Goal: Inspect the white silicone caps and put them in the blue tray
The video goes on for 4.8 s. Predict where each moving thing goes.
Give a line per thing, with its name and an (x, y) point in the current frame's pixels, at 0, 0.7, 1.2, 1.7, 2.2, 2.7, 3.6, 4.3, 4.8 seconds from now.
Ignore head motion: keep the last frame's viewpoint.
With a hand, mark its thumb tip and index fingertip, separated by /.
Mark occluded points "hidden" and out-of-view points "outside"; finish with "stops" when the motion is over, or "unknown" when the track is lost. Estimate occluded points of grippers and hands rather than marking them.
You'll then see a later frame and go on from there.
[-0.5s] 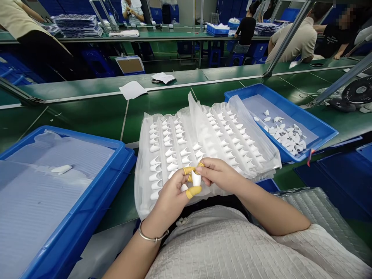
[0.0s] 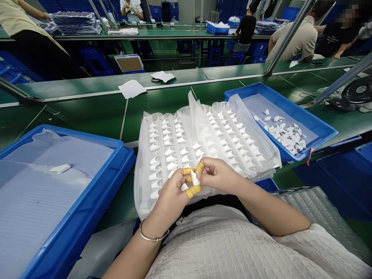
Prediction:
white silicone cap: (184, 187) (183, 187) (184, 187) (185, 201) (185, 201) (187, 199) hidden hidden (184, 188)
left hand: (200, 185)/(195, 172) (200, 186)/(194, 175) (202, 187)/(197, 175) (199, 183)/(199, 180) (198, 181)/(198, 178) (202, 182)/(199, 172) (195, 181)/(192, 175) stops
right hand: (197, 179)/(200, 177) (202, 179)/(199, 175) (203, 175)/(201, 175) (196, 160)/(203, 172) (197, 164)/(200, 170) (197, 166)/(202, 172) (188, 183)/(194, 174) (190, 180)/(201, 172) (200, 159)/(204, 170)

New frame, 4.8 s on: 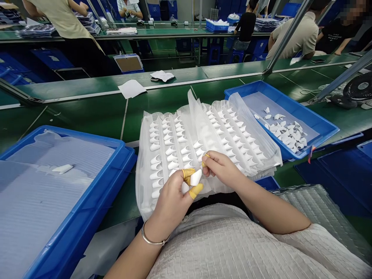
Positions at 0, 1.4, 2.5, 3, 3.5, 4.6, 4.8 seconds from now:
left hand: (198, 183)/(193, 176) (197, 182)/(192, 181) (191, 179)/(187, 175) stops
right hand: (201, 157)/(205, 169) (201, 157)/(200, 173) (198, 183)/(194, 166) (198, 180)/(193, 167) (197, 179)/(193, 170) stops

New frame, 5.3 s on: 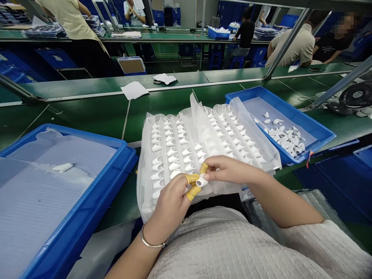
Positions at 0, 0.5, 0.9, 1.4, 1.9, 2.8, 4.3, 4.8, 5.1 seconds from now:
white silicone cap: (202, 181) (190, 133) (195, 137) stops
white silicone cap: (180, 185) (177, 184) (176, 179) (180, 176) (191, 173) (198, 178) hidden hidden hidden
white silicone cap: (63, 167) (63, 167) (63, 167) (63, 167) (63, 167) (63, 167) (63, 167) (62, 161) (61, 157)
left hand: (195, 185)/(195, 183) (185, 180)/(182, 169) (181, 175)/(182, 166) (182, 178)/(177, 164) (197, 186)/(191, 166) (201, 184)/(196, 175) (151, 184)/(151, 168) (63, 166)/(52, 166) (71, 157)/(66, 155)
right hand: (203, 179)/(207, 179) (195, 132)/(195, 135) (199, 135)/(199, 139) (185, 179)/(191, 180) (194, 172)/(197, 172) (194, 168)/(207, 175) unknown

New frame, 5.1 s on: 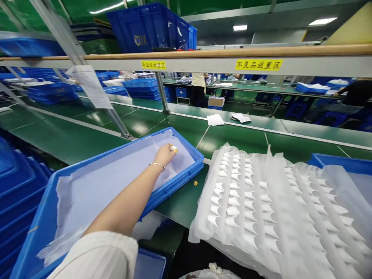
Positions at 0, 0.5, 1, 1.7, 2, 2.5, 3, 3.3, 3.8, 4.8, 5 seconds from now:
white silicone cap: (173, 148) (259, 221) (268, 224) (271, 235) (269, 234) (272, 227) (269, 232) (270, 236) (270, 226) stops
left hand: (178, 150)/(176, 148) (256, 232)/(264, 202) (273, 238)/(268, 222) (278, 250)/(271, 237) (274, 248)/(269, 235) (285, 234)/(277, 226) (275, 248)/(261, 230) (270, 248)/(263, 235) (273, 241)/(264, 219) (271, 235)/(263, 226) (271, 238)/(265, 228)

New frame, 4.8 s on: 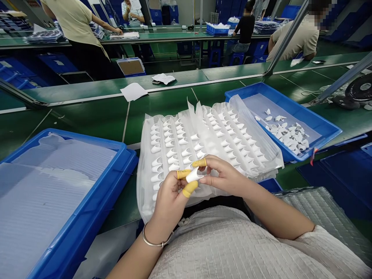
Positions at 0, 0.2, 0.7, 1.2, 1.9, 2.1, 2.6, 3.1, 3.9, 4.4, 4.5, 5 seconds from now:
white silicone cap: (194, 175) (196, 175) (195, 175) (196, 174) (198, 176) (198, 175) (198, 177) (199, 179) (199, 180) (198, 178) (198, 178) (225, 144)
left hand: (194, 181)/(190, 177) (196, 183)/(192, 177) (194, 182)/(191, 178) (193, 182)/(190, 178) (196, 182)/(192, 183) (194, 182)/(191, 182) (197, 184)/(191, 183) (197, 186)/(196, 172) (196, 186)/(195, 173) (197, 186)/(194, 175) (197, 186)/(194, 176) (196, 183)/(189, 168)
right hand: (199, 181)/(194, 169) (197, 177)/(200, 177) (198, 179)/(197, 171) (197, 182)/(195, 170) (197, 168)/(201, 177) (203, 160)/(203, 173) (202, 177)/(201, 179) (203, 180)/(203, 180) (206, 181)/(204, 182) (204, 180)/(201, 177) (204, 180)/(201, 177) (231, 151)/(232, 146)

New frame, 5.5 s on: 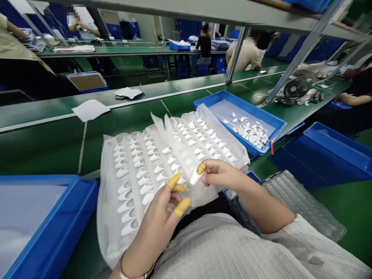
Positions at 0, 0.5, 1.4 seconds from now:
white silicone cap: (195, 177) (182, 194) (178, 194)
left hand: (184, 198)/(179, 178) (183, 203)/(179, 186) (176, 203)/(169, 202)
right hand: (201, 182)/(201, 178) (182, 199)/(186, 194) (169, 204)/(182, 194)

